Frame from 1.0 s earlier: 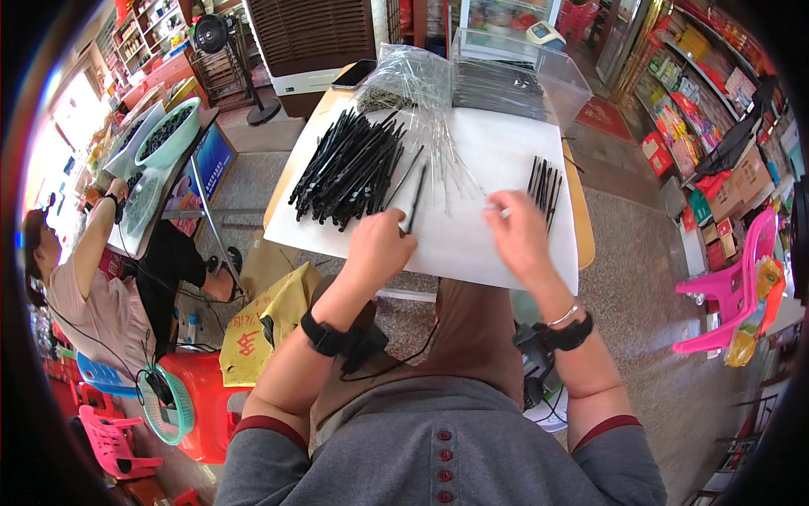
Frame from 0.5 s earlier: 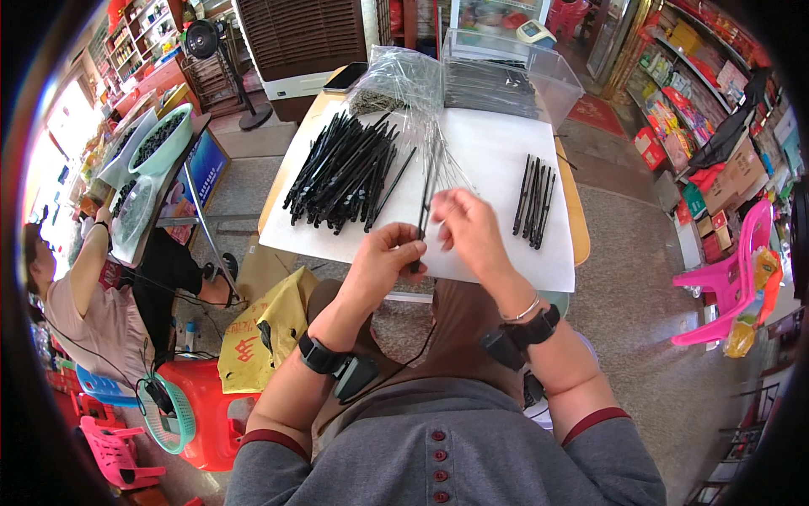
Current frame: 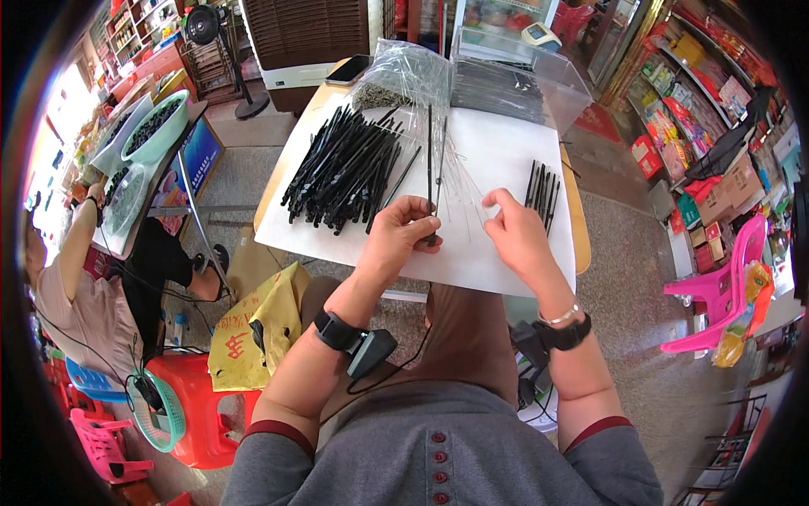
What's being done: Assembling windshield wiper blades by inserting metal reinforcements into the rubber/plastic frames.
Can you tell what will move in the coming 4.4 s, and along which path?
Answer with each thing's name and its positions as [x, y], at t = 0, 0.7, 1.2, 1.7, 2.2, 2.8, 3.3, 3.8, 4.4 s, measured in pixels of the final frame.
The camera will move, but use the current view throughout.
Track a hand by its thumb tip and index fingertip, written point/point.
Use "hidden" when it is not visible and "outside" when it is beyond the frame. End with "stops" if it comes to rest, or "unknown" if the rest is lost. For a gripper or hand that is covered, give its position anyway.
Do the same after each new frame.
black hinged plastic frame: [434, 180] [433, 182] [443, 186] [445, 186] [433, 184] [416, 178] [440, 187] [447, 194] [454, 202]
thin metal wire: hidden [485, 154] [514, 193] [481, 204] [462, 251] [498, 222] [530, 196] [478, 201] [466, 216]
left hand: [435, 218]/[433, 212] [437, 224]/[434, 215] [436, 230]/[436, 221] [437, 238]/[438, 224] [432, 229]/[433, 217] [423, 222]/[421, 209] [430, 241]/[432, 219] [430, 245]/[435, 220] [433, 252]/[439, 229]
right hand: [494, 219]/[498, 214] [518, 141]/[510, 134] [542, 166]/[542, 154] [505, 201]/[504, 199] [481, 231]/[470, 226] [518, 203]/[515, 200] [510, 214]/[510, 211] [471, 212]/[469, 209] [465, 216]/[461, 213]

